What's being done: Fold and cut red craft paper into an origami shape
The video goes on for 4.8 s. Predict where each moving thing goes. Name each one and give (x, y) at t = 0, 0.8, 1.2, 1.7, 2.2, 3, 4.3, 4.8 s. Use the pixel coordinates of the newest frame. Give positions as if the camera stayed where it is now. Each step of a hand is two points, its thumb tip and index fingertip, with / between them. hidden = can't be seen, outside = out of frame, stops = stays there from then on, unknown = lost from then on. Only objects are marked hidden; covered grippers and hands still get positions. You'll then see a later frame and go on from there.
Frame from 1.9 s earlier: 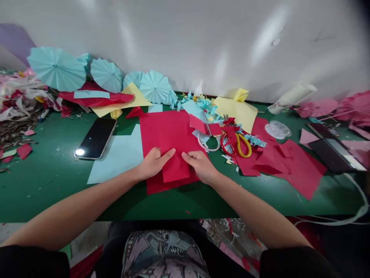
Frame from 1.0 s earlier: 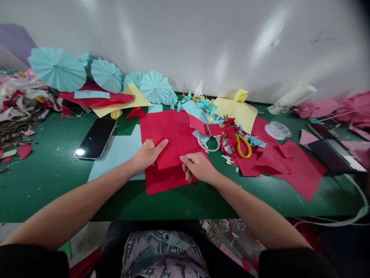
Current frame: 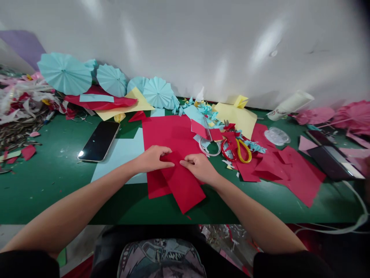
folded red paper: (182, 181) (183, 189) (182, 191) (169, 165) (170, 151) (180, 148) stops
left hand: (176, 164)/(172, 159) (172, 153)/(168, 160) (178, 169)/(170, 173) (164, 147)/(156, 151) (158, 134)/(154, 143) (161, 130)/(166, 133) (167, 146)/(167, 153) (165, 143)/(164, 149)
right hand: (179, 162)/(190, 169) (175, 170)/(191, 175) (174, 173)/(188, 178) (185, 164)/(194, 173) (191, 159)/(191, 140) (197, 148)/(197, 153) (195, 147)/(193, 150) (197, 147)/(191, 146)

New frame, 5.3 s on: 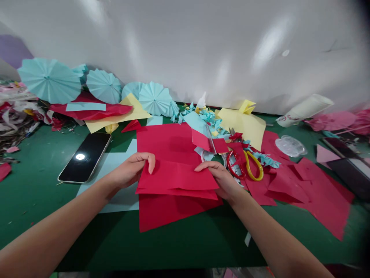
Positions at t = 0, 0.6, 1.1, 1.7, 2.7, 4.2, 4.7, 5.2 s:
folded red paper: (177, 178) (166, 162) (169, 175) (171, 177) (166, 171) (171, 185) (166, 196) (163, 194)
left hand: (155, 164)/(152, 169) (163, 158)/(163, 157) (167, 165)/(169, 156) (169, 169)/(171, 157) (164, 162)/(163, 148) (170, 172)/(174, 159) (167, 167)/(168, 171) (163, 165)/(163, 173)
right hand: (200, 168)/(197, 169) (187, 188)/(172, 189) (178, 167)/(177, 160) (171, 172)/(173, 160) (177, 169)/(180, 169) (179, 166)/(185, 174) (173, 177)/(172, 174) (175, 174)/(179, 171)

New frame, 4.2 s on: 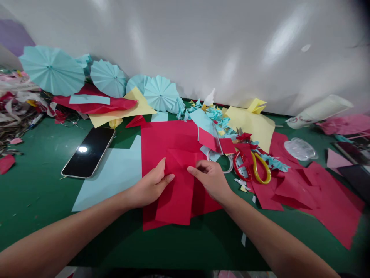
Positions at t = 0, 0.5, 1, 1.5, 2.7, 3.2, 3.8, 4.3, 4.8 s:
folded red paper: (177, 185) (172, 196) (168, 194) (171, 194) (173, 199) (172, 201) (188, 200) (188, 222) (181, 209)
left hand: (176, 172)/(180, 158) (173, 167)/(174, 170) (169, 164)/(168, 173) (170, 166)/(171, 174) (174, 169)/(173, 177) (172, 169)/(171, 178) (175, 173)/(173, 179) (178, 179)/(175, 185) (166, 164)/(164, 172)
right hand: (186, 166)/(191, 174) (179, 177)/(177, 174) (181, 174)/(185, 171) (184, 170)/(193, 177) (180, 177)/(187, 163) (188, 164)/(193, 176) (192, 161)/(196, 173) (179, 182)/(183, 192) (179, 183)/(183, 190)

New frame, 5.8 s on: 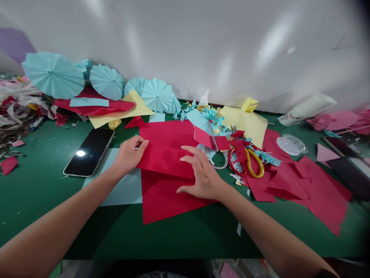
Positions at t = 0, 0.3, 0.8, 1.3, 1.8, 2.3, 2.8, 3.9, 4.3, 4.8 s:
folded red paper: (168, 160) (169, 163) (170, 160) (179, 158) (179, 161) (174, 151) (174, 149) (173, 141) (174, 145) (178, 153)
left hand: (148, 141)/(146, 148) (153, 146)/(151, 152) (148, 137)/(159, 145) (164, 162)/(167, 160) (159, 154)/(161, 153) (168, 163)/(167, 155) (168, 156)/(169, 156) (154, 145)/(152, 161) (156, 144)/(161, 158) unknown
right hand: (177, 188)/(181, 161) (178, 185)/(180, 162) (178, 178)/(184, 153) (192, 156)/(192, 147) (195, 158)/(193, 153) (189, 162)/(191, 163) (181, 172)/(179, 169) (206, 146)/(202, 148) (196, 152)/(206, 147) (188, 162)/(191, 157)

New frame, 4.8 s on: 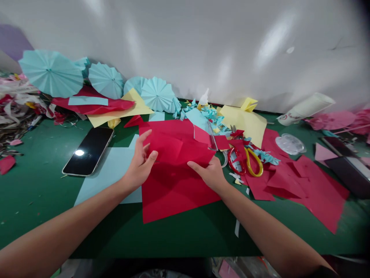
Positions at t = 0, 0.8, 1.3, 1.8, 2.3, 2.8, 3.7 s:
folded red paper: (178, 152) (177, 160) (179, 167) (179, 162) (181, 151) (181, 152) (182, 156)
right hand: (187, 161)/(191, 156) (189, 164)/(184, 162) (189, 173)/(181, 165) unknown

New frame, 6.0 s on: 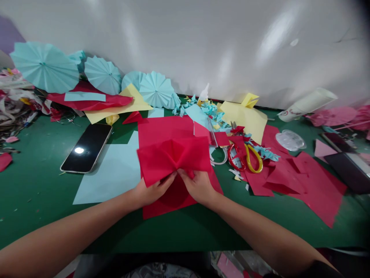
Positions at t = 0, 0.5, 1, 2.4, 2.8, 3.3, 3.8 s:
folded red paper: (175, 158) (177, 157) (175, 161) (165, 152) (166, 156) (174, 161) (178, 170)
right hand: (178, 169)/(172, 169) (181, 168)/(174, 166) (178, 169)/(175, 161) (180, 162)/(182, 165) (180, 164)/(183, 170) (180, 166)/(180, 164) (180, 169)/(178, 169)

